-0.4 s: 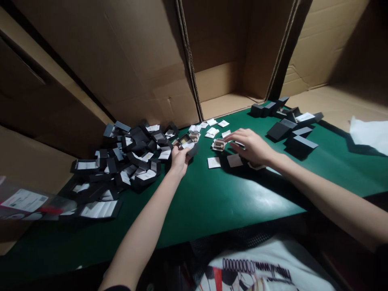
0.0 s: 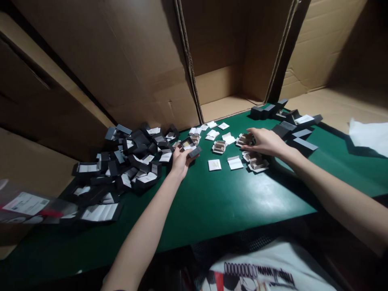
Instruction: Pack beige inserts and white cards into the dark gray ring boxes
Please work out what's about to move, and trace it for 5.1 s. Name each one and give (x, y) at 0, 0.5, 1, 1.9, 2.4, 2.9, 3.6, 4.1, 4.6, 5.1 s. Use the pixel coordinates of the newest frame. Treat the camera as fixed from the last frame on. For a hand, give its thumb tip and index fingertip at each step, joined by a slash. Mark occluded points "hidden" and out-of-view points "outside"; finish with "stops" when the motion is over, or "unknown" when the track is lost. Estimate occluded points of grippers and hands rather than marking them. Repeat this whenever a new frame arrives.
dark gray ring box: (190, 151) (191, 152) (192, 151) (207, 153) (211, 154) (212, 154) (213, 153) (218, 162) (215, 165) (214, 168)
beige and white folded insert: (246, 141) (245, 141) (244, 142) (237, 140) (217, 158) (215, 157) (211, 165) stops
left hand: (193, 148)/(187, 143) (195, 150)/(189, 143) (195, 150)/(189, 143) (201, 148)/(203, 141) (207, 148)/(206, 139) (205, 147)/(207, 139) (213, 151)/(209, 143) (218, 160)/(222, 152) (207, 151)/(209, 151) (219, 169)/(221, 166)
right hand: (241, 146)/(246, 134) (250, 139)/(243, 140) (240, 143)/(246, 139) (239, 145)/(238, 139) (222, 163)/(216, 160) (220, 162)/(216, 159) (217, 169)/(210, 163) (225, 165)/(219, 162) (221, 168)/(215, 166) (219, 168)/(220, 164)

